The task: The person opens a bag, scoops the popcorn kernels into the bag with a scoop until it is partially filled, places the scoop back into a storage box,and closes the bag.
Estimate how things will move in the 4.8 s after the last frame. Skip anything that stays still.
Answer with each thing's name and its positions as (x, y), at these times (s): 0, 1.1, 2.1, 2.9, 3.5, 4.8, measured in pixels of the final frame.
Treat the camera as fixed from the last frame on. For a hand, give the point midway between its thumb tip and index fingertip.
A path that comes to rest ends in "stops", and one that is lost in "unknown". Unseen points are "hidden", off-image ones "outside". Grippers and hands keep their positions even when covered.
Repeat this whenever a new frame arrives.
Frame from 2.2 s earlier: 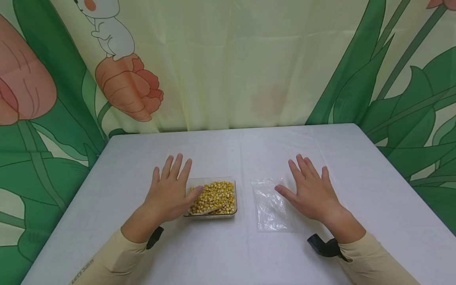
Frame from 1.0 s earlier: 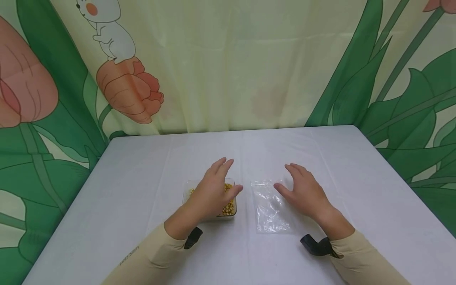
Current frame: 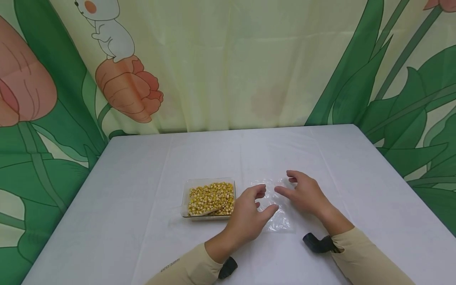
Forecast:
clear plastic zip bag: (274, 205) (273, 205) (275, 205) (277, 195) (282, 186) (265, 188)
left hand: (274, 197) (271, 199) (268, 194) (269, 188) (269, 184) (267, 179)
right hand: (285, 180) (282, 186) (282, 181) (291, 168) (299, 162) (277, 181)

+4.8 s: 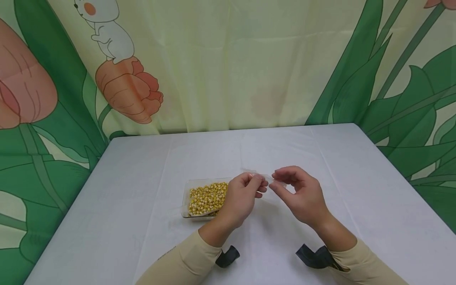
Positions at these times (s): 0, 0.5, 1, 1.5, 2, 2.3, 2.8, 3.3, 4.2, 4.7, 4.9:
left hand: (267, 179) (273, 187) (271, 196) (263, 200) (259, 194) (260, 193) (260, 190) (262, 191) (262, 192) (259, 194) (257, 194)
right hand: (277, 181) (276, 177) (284, 172) (294, 168) (293, 171) (292, 171) (290, 173) (283, 180) (281, 188) (286, 181) (287, 181)

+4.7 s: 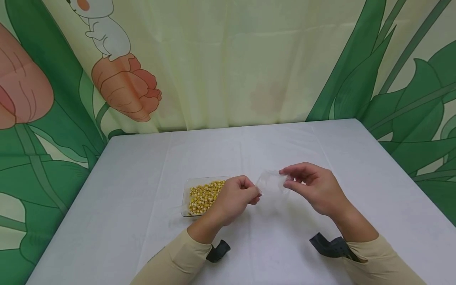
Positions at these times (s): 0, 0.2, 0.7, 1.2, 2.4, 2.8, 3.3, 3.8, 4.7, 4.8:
clear plastic zip bag: (271, 186) (272, 186) (269, 190) (267, 190) (264, 190) (262, 189) (259, 188) (258, 188) stops
left hand: (259, 193) (257, 193) (252, 195) (255, 191) (253, 197) (253, 194) (239, 184) (208, 183) (172, 205) (173, 208)
right hand: (287, 179) (288, 180) (284, 183) (280, 184) (271, 186) (275, 182) (272, 182) (267, 181) (264, 180) (263, 180)

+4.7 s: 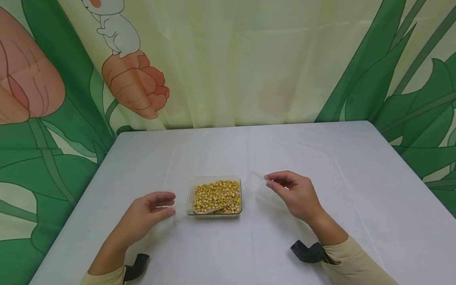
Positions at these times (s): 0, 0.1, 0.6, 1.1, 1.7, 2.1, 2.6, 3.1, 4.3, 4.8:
translucent plastic scoop: (204, 206) (204, 206) (203, 206) (203, 204) (202, 203) (201, 202) (198, 199) (195, 196) (200, 191) (218, 188)
left hand: (177, 203) (178, 206) (181, 210) (177, 204) (176, 202) (175, 201) (171, 199) (167, 198) (172, 193) (190, 190)
right hand: (271, 182) (270, 182) (264, 183) (262, 183) (263, 183) (263, 183) (262, 184) (262, 184) (260, 185) (257, 187)

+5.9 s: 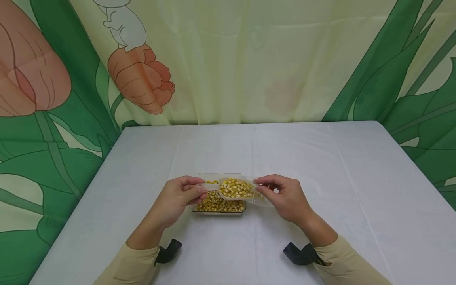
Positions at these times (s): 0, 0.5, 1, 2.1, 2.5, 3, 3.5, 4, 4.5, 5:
translucent plastic scoop: (231, 188) (232, 187) (234, 186) (202, 186) (191, 182) (193, 182) (200, 185) (203, 188) (204, 189) (207, 190)
left hand: (206, 187) (209, 186) (212, 182) (174, 180) (166, 173) (174, 172) (182, 177) (183, 182) (183, 184) (189, 187)

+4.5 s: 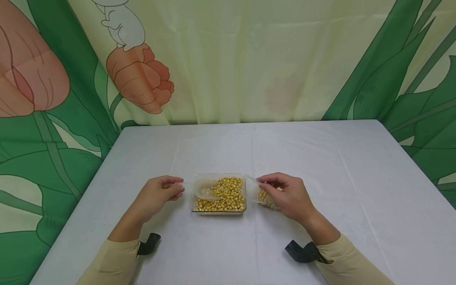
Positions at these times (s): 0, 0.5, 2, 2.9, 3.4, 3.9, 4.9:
translucent plastic scoop: (204, 189) (206, 190) (206, 192) (206, 187) (214, 185) (228, 183) (239, 184)
left hand: (183, 184) (189, 187) (184, 187) (180, 184) (188, 183) (201, 182) (219, 182)

